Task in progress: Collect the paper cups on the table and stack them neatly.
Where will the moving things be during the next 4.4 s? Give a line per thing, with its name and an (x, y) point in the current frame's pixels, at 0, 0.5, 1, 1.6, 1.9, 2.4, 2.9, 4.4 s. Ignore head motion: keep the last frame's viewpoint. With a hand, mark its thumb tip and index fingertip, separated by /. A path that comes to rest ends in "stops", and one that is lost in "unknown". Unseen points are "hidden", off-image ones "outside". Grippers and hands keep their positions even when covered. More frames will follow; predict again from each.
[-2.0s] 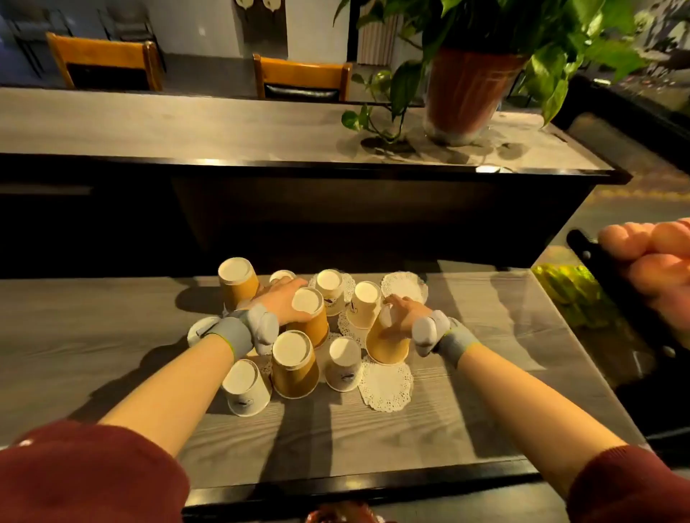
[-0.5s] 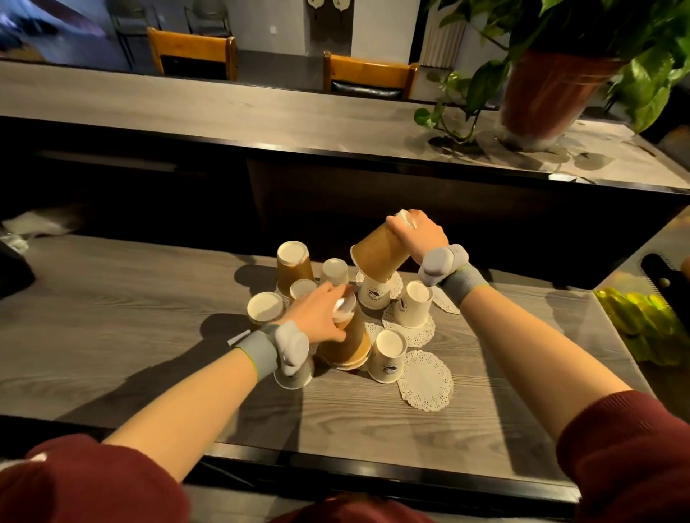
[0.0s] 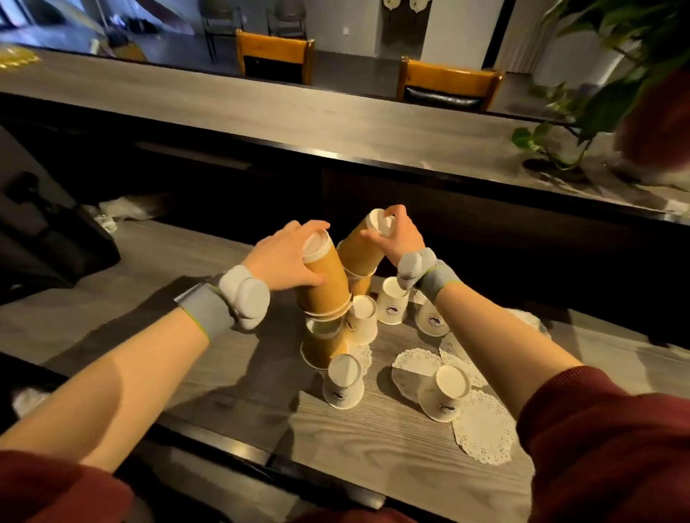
brown paper cup: (363, 244) (355, 278) (342, 235) (317, 304) (319, 297) (357, 235) hidden (636, 339)
brown paper cup: (322, 272) (318, 318) (321, 313) (318, 344) (321, 344) (359, 276) hidden hidden
brown paper cup: (359, 283) (349, 303) (319, 262) (312, 340) (317, 337) (356, 268) hidden hidden
brown paper cup: (328, 314) (314, 346) (320, 343) (316, 350) (318, 350) (355, 284) hidden hidden
brown paper cup: (323, 343) (323, 343) (316, 346) (313, 357) (313, 357) (353, 298) (531, 285) outside
left hand: (327, 279)/(326, 222) (318, 326)/(329, 278) (317, 335)/(292, 269) (309, 349)/(287, 290) (326, 338)/(308, 297) (357, 248)/(337, 240) (514, 242)/(510, 268) (613, 308)/(595, 309)
right hand: (360, 232)/(383, 216) (348, 279)/(355, 253) (344, 234)/(358, 206) (315, 321)/(315, 275) (313, 312)/(328, 264) (378, 235)/(373, 235) (547, 279)/(535, 269) (637, 367)/(654, 381)

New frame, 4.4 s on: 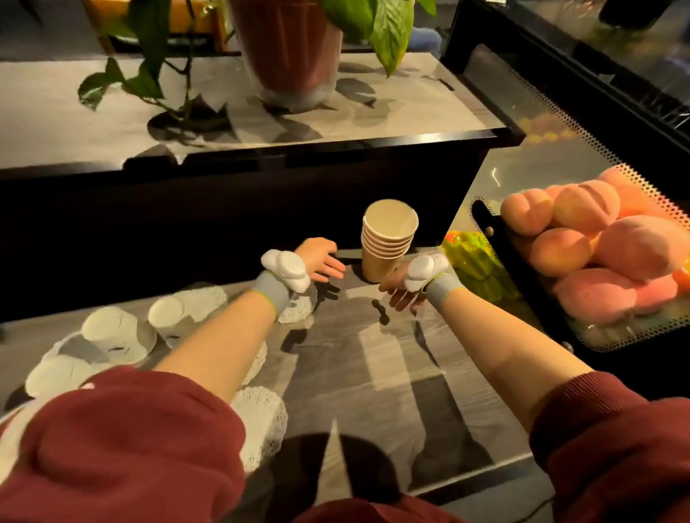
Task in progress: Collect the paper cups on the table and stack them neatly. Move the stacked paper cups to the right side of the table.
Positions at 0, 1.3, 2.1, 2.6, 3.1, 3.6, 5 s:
small white paper cup: (172, 320) (153, 307) (174, 417) (164, 402) (142, 370) outside (159, 288)
small white paper cup: (116, 332) (88, 307) (52, 338) outside (9, 383) hidden (77, 390)
small white paper cup: (56, 377) (56, 377) (74, 362) (12, 372) (40, 404) hidden (97, 411)
small white paper cup: (191, 426) (191, 426) (191, 426) (183, 425) (156, 392) (3, 493) (157, 309)
small white paper cup: (43, 487) (43, 487) (43, 487) (43, 487) (43, 487) (43, 487) (153, 316)
small white paper cup: (84, 388) (84, 388) (84, 388) (84, 388) (84, 388) hidden (123, 406)
left hand: (334, 248)/(333, 251) (109, 297)/(108, 264) (74, 321)/(77, 276) (7, 328)/outside (49, 371)/(59, 317) (50, 382)/(52, 378) (110, 365)/(97, 288)
right hand: (380, 289)/(390, 299) (147, 299)/(169, 273) (175, 434)/(169, 387) (159, 419)/(162, 370) (126, 353)/(155, 324) outside (156, 264)/(186, 264)

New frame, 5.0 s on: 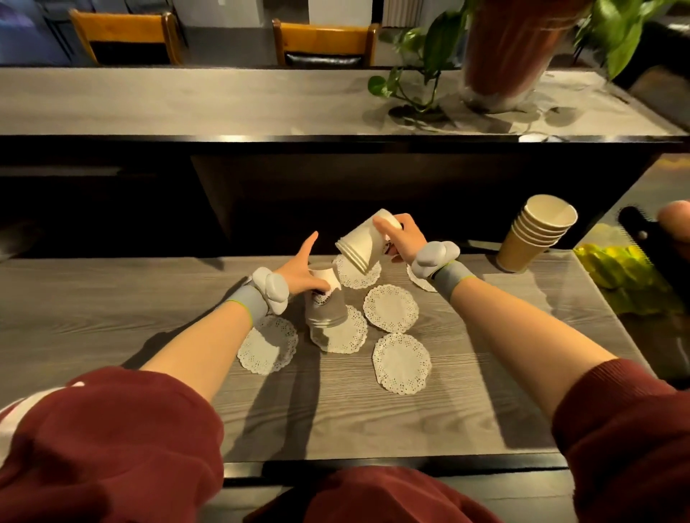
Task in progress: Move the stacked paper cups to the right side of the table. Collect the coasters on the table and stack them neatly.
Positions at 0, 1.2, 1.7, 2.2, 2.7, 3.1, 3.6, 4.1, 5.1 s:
small white paper cup: (370, 237) hidden (465, 267) (477, 261) stops
small white paper cup: (327, 324) (477, 254) (471, 235) (486, 233) stops
white lace paper coaster: (422, 278) (422, 278) (422, 278) (422, 278) (422, 278) (422, 273) (419, 280) (390, 277) (373, 287)
white lace paper coaster: (390, 308) (390, 308) (390, 308) (390, 308) (390, 308) (390, 308) (390, 308) (390, 308) (377, 293)
white lace paper coaster: (357, 275) (357, 275) (357, 275) (357, 275) (357, 275) (360, 270) (363, 272) (344, 283) (310, 286)
white lace paper coaster: (341, 332) (341, 332) (341, 332) (341, 332) (341, 332) (341, 332) (341, 332) (341, 332) (310, 292)
left hand: (326, 289)/(316, 234) (472, 226)/(481, 248) (461, 242)/(453, 242) (481, 234)/(469, 237) (385, 245)/(393, 254) (351, 265)/(327, 256) (349, 268)/(343, 262) (338, 280)/(324, 276) (293, 281)/(288, 282)
right hand: (376, 218)/(383, 224) (466, 253)/(463, 263) (484, 252)/(473, 266) (490, 259)/(483, 255) (449, 282)/(447, 291) (433, 269)/(433, 268) (444, 280)/(443, 276) (396, 285)/(402, 284) (374, 290)/(379, 283)

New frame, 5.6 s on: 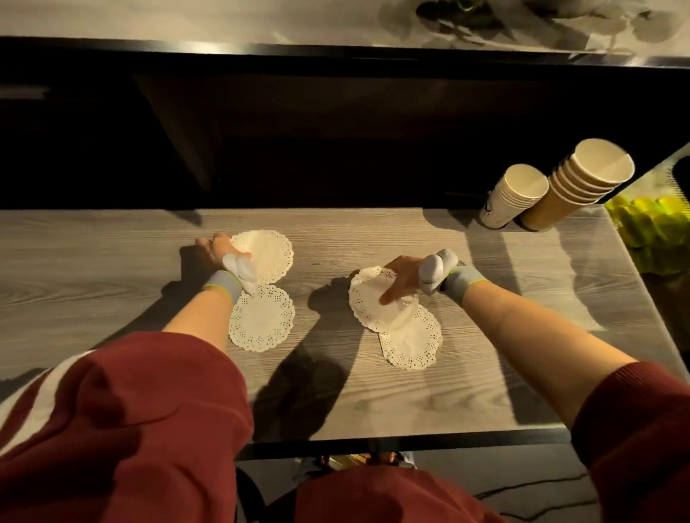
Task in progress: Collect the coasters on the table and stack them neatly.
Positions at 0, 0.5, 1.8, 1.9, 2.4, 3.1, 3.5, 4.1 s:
white lace paper coaster: (381, 299) (411, 331) (388, 298) (382, 290) (381, 258) (426, 236) (432, 234) (437, 223)
white lace paper coaster: (412, 339) (415, 344) (391, 307) (384, 298) hidden hidden hidden hidden
white lace paper coaster: (383, 303) (413, 335) (388, 299) (382, 291) hidden hidden hidden hidden
white lace paper coaster: (283, 246) (261, 245) (274, 313) (282, 308) (375, 289) hidden hidden hidden
white lace paper coaster: (284, 249) (263, 246) (277, 309) (284, 303) hidden hidden hidden hidden
white lace paper coaster: (261, 317) (261, 317) (266, 329) (278, 317) hidden hidden hidden hidden
white lace paper coaster: (250, 252) (262, 249) (274, 312) (282, 306) hidden hidden hidden hidden
right hand: (376, 302)/(387, 286) (414, 322)/(406, 296) (400, 291)/(400, 295) (387, 283)/(388, 284) (389, 256)/(391, 246) (444, 250)/(438, 232) (430, 246)/(432, 233) (439, 233)/(441, 228)

